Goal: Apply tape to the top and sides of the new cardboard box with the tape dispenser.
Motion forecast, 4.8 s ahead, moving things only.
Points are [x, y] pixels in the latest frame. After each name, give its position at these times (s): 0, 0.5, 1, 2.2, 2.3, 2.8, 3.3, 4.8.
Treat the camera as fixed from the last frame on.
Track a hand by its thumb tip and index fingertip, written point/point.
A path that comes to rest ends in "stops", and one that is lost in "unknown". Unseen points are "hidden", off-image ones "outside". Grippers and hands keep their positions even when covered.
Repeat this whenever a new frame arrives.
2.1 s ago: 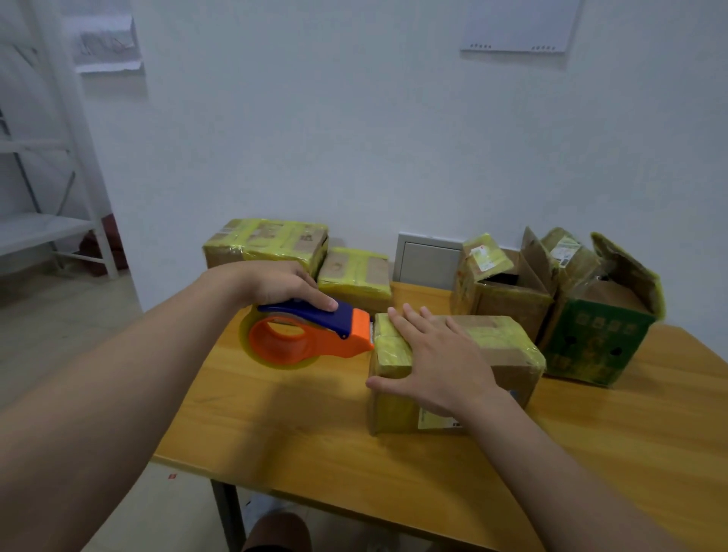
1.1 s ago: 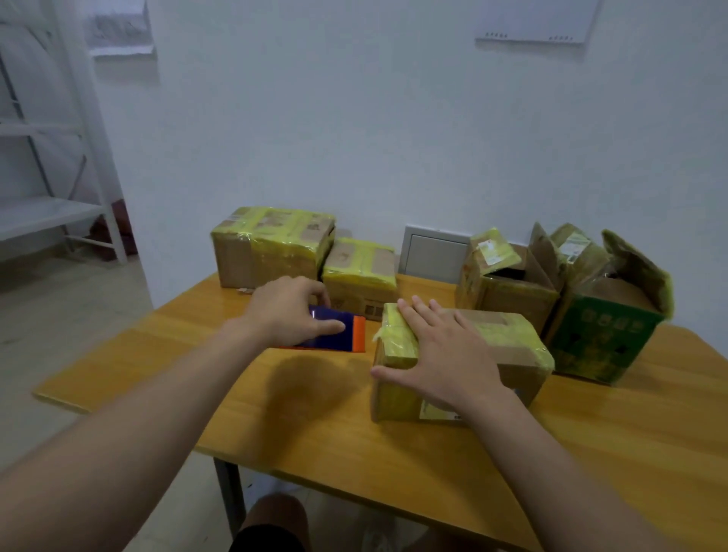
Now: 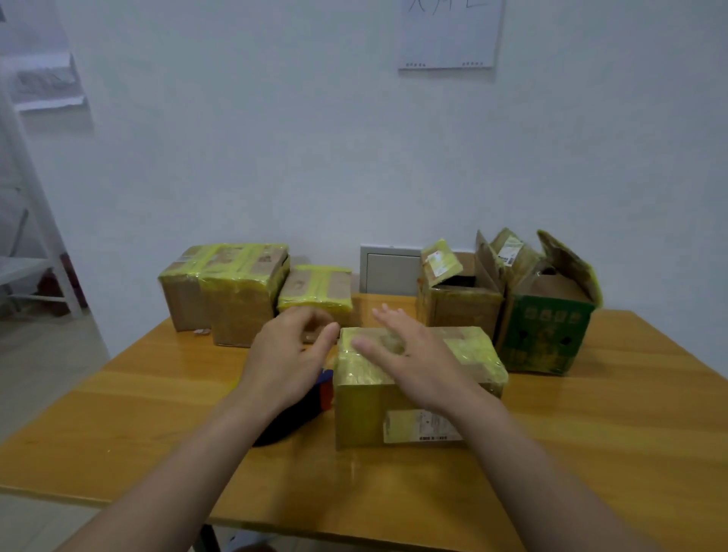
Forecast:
orange and blue tape dispenser: [290, 412] [290, 412] [290, 412] [290, 412] [290, 412] [290, 412] [283, 401] [380, 369]
oblong taped cardboard box with white label: [416, 387] [410, 386] [414, 390] [408, 384] [408, 384] [408, 384] [412, 391] [413, 411]
left hand: [335, 322]/[333, 317] [373, 321]/[356, 312] [395, 333]/[398, 327] [425, 388]/[408, 352] [421, 385]/[411, 354] [405, 389]/[378, 344] [327, 377]/[304, 348] [373, 345]/[370, 315]
right hand: [351, 340]/[370, 304] [469, 332]/[466, 315] [471, 341]/[463, 327] [435, 347]/[426, 349] [434, 348]/[427, 350] [449, 348]/[442, 349] [384, 384]/[401, 340] [436, 313]/[421, 331]

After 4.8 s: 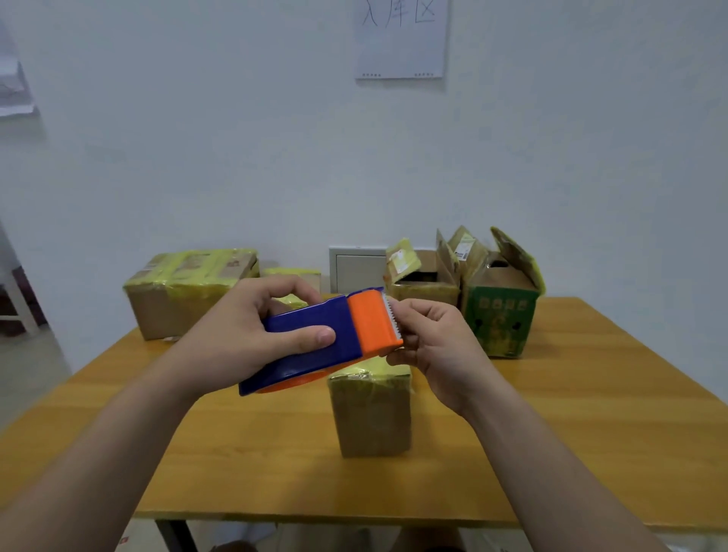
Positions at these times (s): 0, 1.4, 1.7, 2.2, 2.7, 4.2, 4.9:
orange and blue tape dispenser: [318, 341] [282, 373] [285, 372] [294, 370] [260, 369] [270, 418] [248, 415]
left hand: [328, 331]/[327, 306] [320, 355]/[311, 329] [325, 354]/[316, 331] [335, 357]/[327, 334] [288, 355]/[288, 336] [296, 402]/[279, 360] [348, 368]/[364, 356]
right hand: [388, 302]/[376, 319] [397, 357]/[400, 367] [398, 360]/[420, 350] [374, 334]/[377, 325] [382, 338]/[380, 321] [357, 352]/[359, 329] [385, 372]/[375, 363]

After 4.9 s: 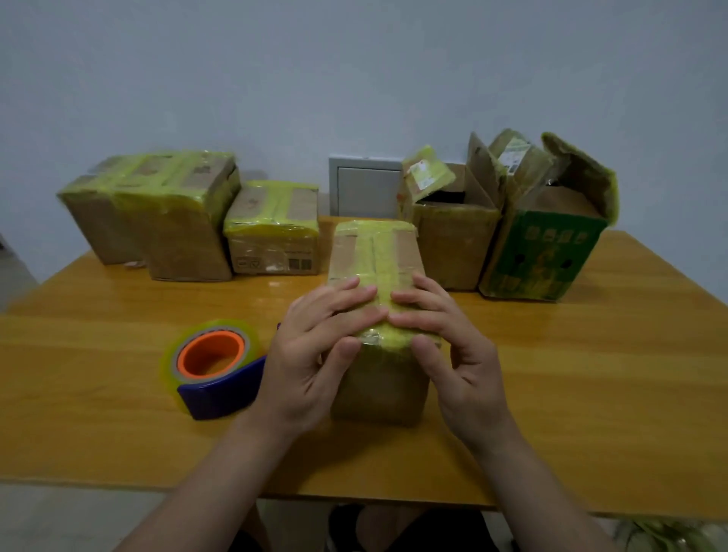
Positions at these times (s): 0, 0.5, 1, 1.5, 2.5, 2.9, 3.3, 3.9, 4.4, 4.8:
left hand: [356, 320]/[379, 301] [338, 324]/[362, 298] [358, 340]/[357, 313] [369, 343]/[332, 353] [387, 331]/[384, 311] [401, 332]/[395, 313] [404, 339]/[393, 319] [338, 338]/[347, 301] [363, 334]/[368, 307] [347, 327]/[354, 308]
right hand: [411, 327]/[394, 311] [435, 326]/[403, 311] [430, 339]/[411, 321] [405, 344]/[404, 331] [411, 350]/[407, 325] [426, 345]/[412, 321] [420, 340]/[410, 318] [434, 350]/[424, 318] [435, 346]/[424, 317] [423, 351]/[412, 323]

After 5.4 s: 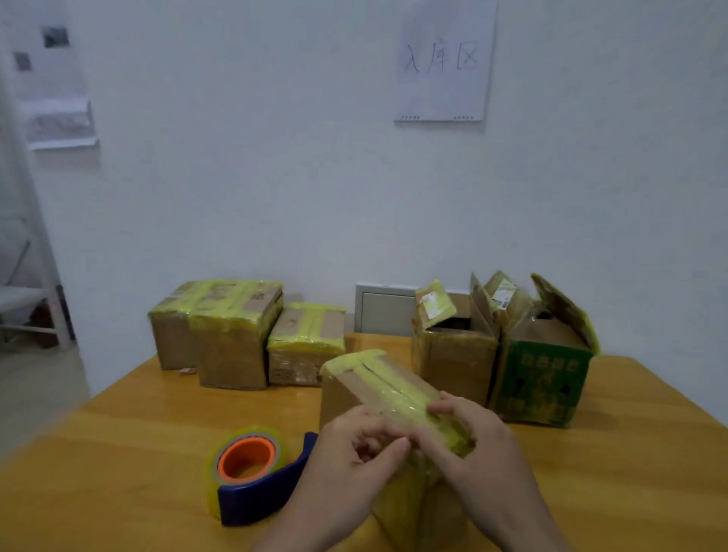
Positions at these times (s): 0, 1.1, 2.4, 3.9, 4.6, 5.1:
orange and blue tape dispenser: [260, 475] [260, 475] [267, 522] [325, 457] [310, 464] [313, 461]
oblong taped cardboard box with white label: [396, 438] [454, 445] [394, 461] [396, 468] stops
left hand: [408, 438]/[423, 432] [392, 451]/[408, 404] [313, 506]/[291, 433] [330, 411]/[332, 383] [323, 408]/[330, 383] [326, 401]/[332, 377]
right hand: [408, 431]/[422, 409] [374, 461]/[423, 433] [387, 488]/[396, 407] [412, 371]/[400, 402] [396, 378]/[389, 402] [396, 366]/[387, 391]

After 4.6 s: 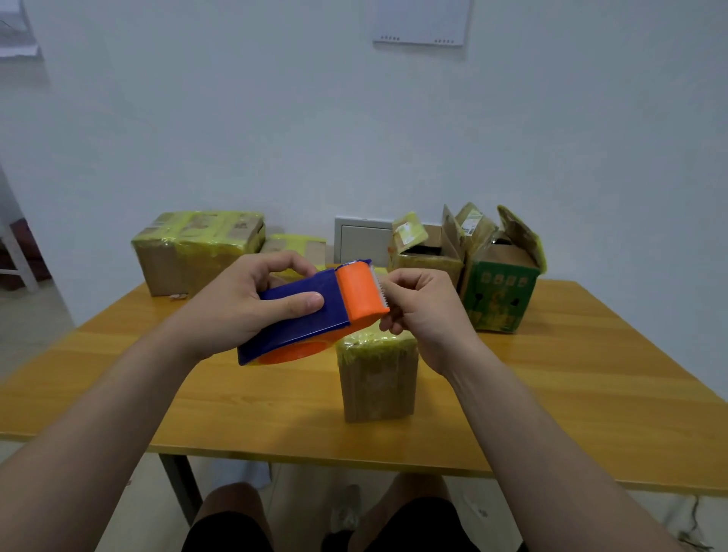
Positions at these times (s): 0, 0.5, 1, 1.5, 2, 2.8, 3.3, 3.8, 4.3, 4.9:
orange and blue tape dispenser: [314, 313] [316, 311] [291, 331] [287, 342] [283, 350] [291, 349] [268, 349] [283, 348] [281, 363] [249, 368]
left hand: [317, 294]/[321, 279] [320, 288]/[323, 274] [302, 304]/[307, 288] [308, 319]/[307, 304] [306, 330]/[303, 313] [311, 333]/[310, 320] [294, 341]/[294, 322] [319, 333]/[293, 306] [302, 361]/[285, 330] [353, 326]/[368, 316]
right hand: [375, 277]/[369, 297] [375, 267]/[368, 288] [428, 294]/[421, 311] [413, 315]/[410, 331] [404, 320]/[407, 335] [354, 311]/[356, 302] [347, 315]/[355, 299] [349, 313]/[352, 301] [355, 308]/[357, 294] [386, 323]/[363, 310]

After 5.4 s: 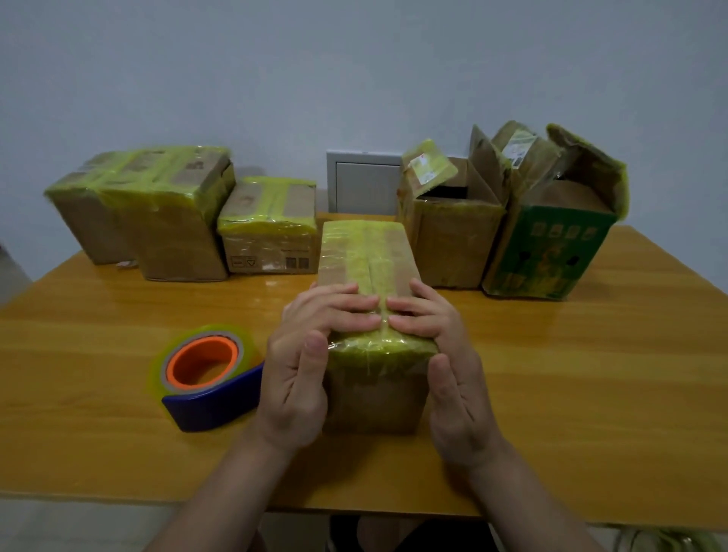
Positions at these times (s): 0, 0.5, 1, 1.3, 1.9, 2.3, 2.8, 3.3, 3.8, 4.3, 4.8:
oblong taped cardboard box with white label: [373, 330] [373, 330] [373, 330] [373, 330] [373, 330] [373, 330] [373, 330] [373, 330] [355, 331] [354, 327] [365, 287]
left hand: [320, 311]/[373, 317] [383, 348]/[374, 316] [375, 331]/[377, 319] [336, 322]/[369, 308] [329, 349]/[335, 321] [324, 343]/[320, 345] [342, 347]/[347, 323] [367, 346]/[351, 335] [416, 259]/[393, 225] [386, 229]/[384, 232] [370, 309]/[374, 237]
right hand: [434, 332]/[393, 312] [399, 337]/[392, 312] [427, 328]/[394, 314] [437, 330]/[399, 312] [414, 355]/[410, 323] [402, 355]/[398, 338] [387, 352]/[380, 330] [387, 347]/[386, 345] [381, 342]/[406, 291] [390, 332]/[402, 300] [367, 343]/[401, 296]

